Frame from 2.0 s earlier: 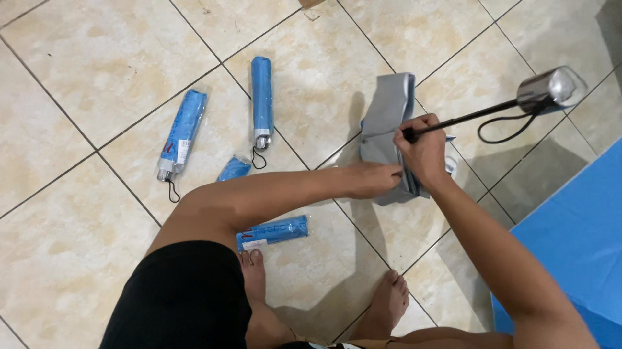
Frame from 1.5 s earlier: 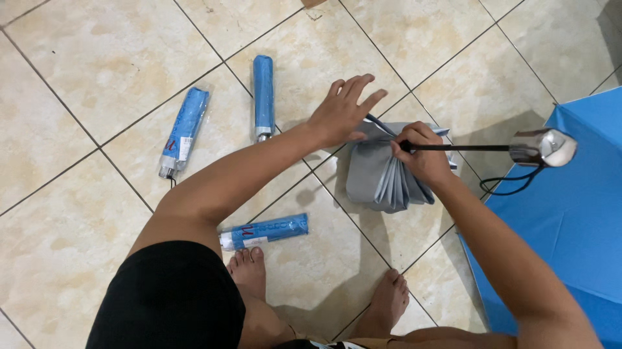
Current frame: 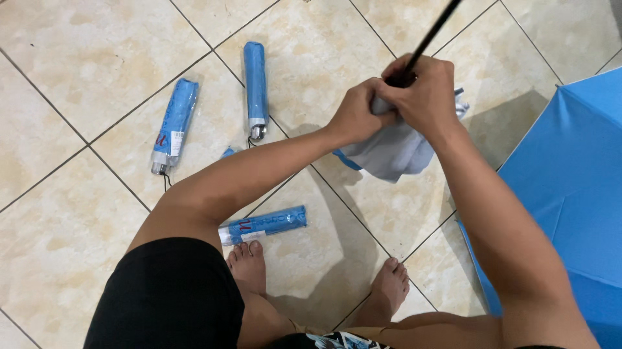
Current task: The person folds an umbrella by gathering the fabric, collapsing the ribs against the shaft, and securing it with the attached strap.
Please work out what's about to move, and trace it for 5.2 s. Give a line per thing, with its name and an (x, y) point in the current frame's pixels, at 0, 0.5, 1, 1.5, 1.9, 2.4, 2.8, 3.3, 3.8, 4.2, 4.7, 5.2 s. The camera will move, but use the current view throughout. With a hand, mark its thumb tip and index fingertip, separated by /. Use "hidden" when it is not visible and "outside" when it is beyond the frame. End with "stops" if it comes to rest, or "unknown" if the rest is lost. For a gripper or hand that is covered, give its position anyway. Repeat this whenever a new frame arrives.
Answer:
blue and silver folding umbrella: (394, 131) (356, 33) (360, 12) outside outside (398, 110) (395, 114) (394, 130) (383, 145) (367, 172) (371, 177) (376, 171)
left hand: (396, 120)/(393, 101) (320, 8)/(319, 11) outside outside outside/(335, 1) (363, 97)/(359, 92) (361, 98)/(356, 97) (375, 125)/(363, 113) (368, 147)/(365, 122) (339, 170)/(369, 133) (328, 161)/(353, 139) (330, 143)/(355, 125)
right hand: (383, 89)/(386, 88) (403, 82)/(426, 77) (367, 96)/(387, 84) (426, 42)/(436, 53) (433, 83)/(452, 85) (454, 100)/(456, 93) (446, 123)/(458, 122) (443, 145)/(450, 139) (430, 175)/(425, 168) (456, 195)/(434, 187) (409, 173)/(421, 170) (428, 144)/(437, 133)

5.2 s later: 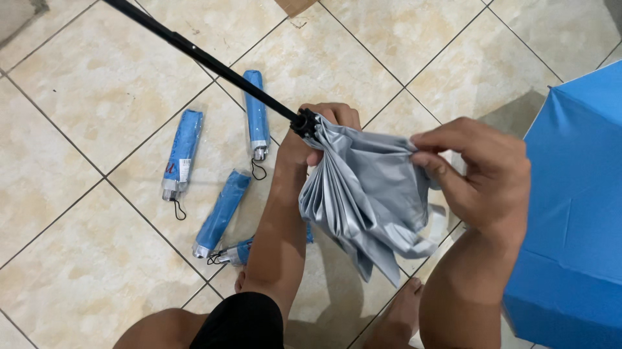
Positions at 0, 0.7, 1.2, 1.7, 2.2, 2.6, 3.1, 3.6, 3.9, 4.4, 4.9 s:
blue and silver folding umbrella: (362, 189) (366, 132) (333, 98) (330, 94) (323, 81) (330, 80) (347, 81) (354, 90) (336, 88) (373, 95) (381, 100)
left hand: (315, 167)/(338, 148) (312, 116)/(320, 104) (302, 93)/(298, 98) (276, 95)/(297, 98) (263, 89)/(306, 76) (267, 95)/(308, 80) (286, 96)/(308, 80) (322, 89)/(316, 86) (311, 89)/(303, 91) (343, 96)/(340, 94) (343, 100)/(341, 103)
right hand: (409, 160)/(417, 149) (449, 129)/(461, 131) (355, 137)/(393, 101) (407, 108)/(412, 105) (360, 141)/(404, 98) (365, 139)/(398, 103) (394, 119)/(407, 104) (408, 110)/(411, 109) (369, 123)/(363, 123) (402, 111)/(405, 104) (417, 110)/(412, 98)

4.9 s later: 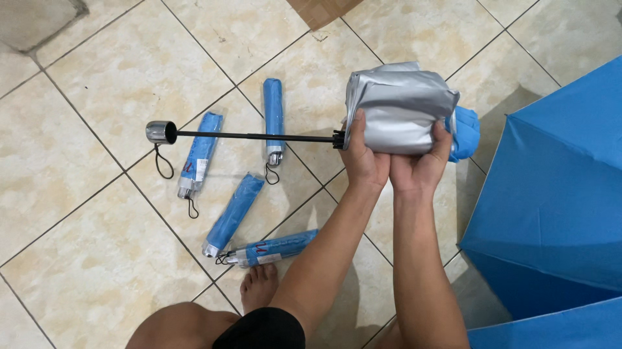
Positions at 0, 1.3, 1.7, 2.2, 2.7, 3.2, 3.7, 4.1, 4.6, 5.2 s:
blue and silver folding umbrella: (398, 114) (398, 112) (418, 111) (399, 100) (413, 114) (430, 114) (477, 109) (497, 109) (480, 124) (492, 128)
left hand: (362, 112)/(360, 115) (346, 106)/(354, 118) (390, 128)/(373, 128) (346, 89)/(344, 111) (378, 109)/(373, 129) (404, 121)/(389, 132) (336, 129)/(342, 128) (419, 115)/(418, 121) (430, 122)/(433, 121) (437, 146)/(443, 142)
right hand: (434, 126)/(429, 114) (447, 120)/(436, 108) (464, 112)/(453, 100) (439, 157)/(434, 104) (440, 114)/(438, 102) (465, 118)/(460, 104) (516, 132)/(516, 100) (526, 134)/(527, 101) (512, 147)/(514, 114) (527, 157)/(535, 119)

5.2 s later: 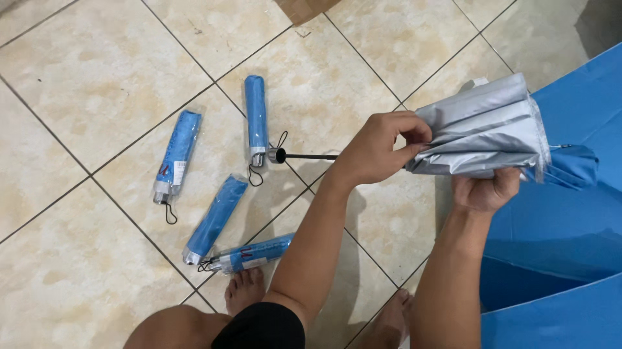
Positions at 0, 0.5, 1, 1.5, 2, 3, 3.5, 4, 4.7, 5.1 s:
blue and silver folding umbrella: (476, 136) (502, 149) (502, 171) (516, 184) (527, 198) (479, 218) (485, 225) (489, 232) (505, 236) (512, 249)
left hand: (425, 153)/(431, 150) (460, 170)/(457, 169) (458, 200)/(477, 174) (473, 212)/(497, 186) (476, 220)/(501, 198) (445, 221)/(462, 205) (455, 229)/(463, 214) (453, 231)/(468, 216) (485, 252)/(478, 230) (498, 262)/(480, 237)
right hand: (506, 163)/(515, 128) (538, 166)/(536, 148) (516, 178)/(510, 171) (552, 187)/(535, 178) (579, 200)/(551, 201) (475, 243)/(489, 224) (498, 250)/(508, 237) (499, 260)/(501, 247) (523, 271)/(532, 259) (526, 285)/(527, 281)

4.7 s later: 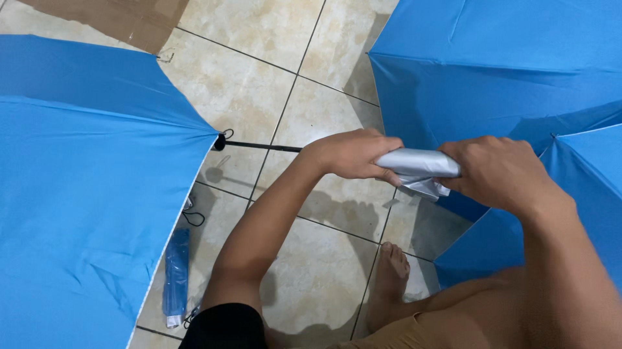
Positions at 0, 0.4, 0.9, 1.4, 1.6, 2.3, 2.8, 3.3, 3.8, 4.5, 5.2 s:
blue and silver folding umbrella: (416, 165) (422, 176) (408, 120) (398, 101) (397, 107) (401, 150) (417, 187) (435, 195) (421, 143) (390, 100) (389, 117)
left hand: (401, 191)/(392, 171) (407, 199)/(394, 177) (378, 128)/(349, 141) (363, 112)/(352, 129) (366, 118)/(350, 134) (389, 165)/(365, 160) (397, 201)/(376, 183) (399, 212)/(386, 182) (382, 156)/(380, 150) (362, 107)/(357, 138) (373, 128)/(359, 154)
right hand: (446, 188)/(451, 172) (444, 204)/(450, 197) (511, 102)/(498, 117) (409, 163)/(429, 163) (404, 170)/(401, 160) (438, 136)/(425, 135) (437, 155)/(443, 132) (449, 158)/(434, 151) (424, 152)/(423, 162) (397, 153)/(394, 132) (416, 123)/(401, 137)

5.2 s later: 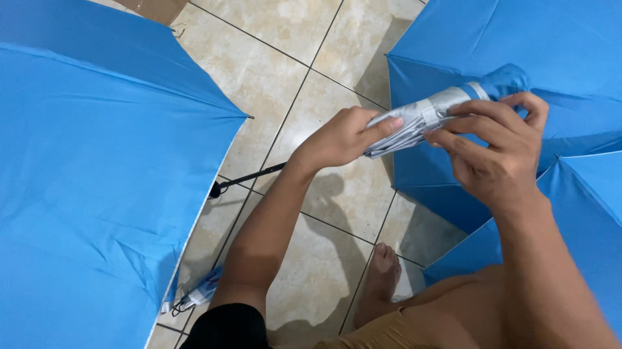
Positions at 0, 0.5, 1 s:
blue and silver folding umbrella: (418, 119) (418, 139) (466, 140)
left hand: (401, 128)/(380, 153) (404, 154)/(376, 162) (424, 157)/(425, 164)
right hand: (446, 127)/(428, 140) (424, 148)/(431, 138) outside/(598, 63)

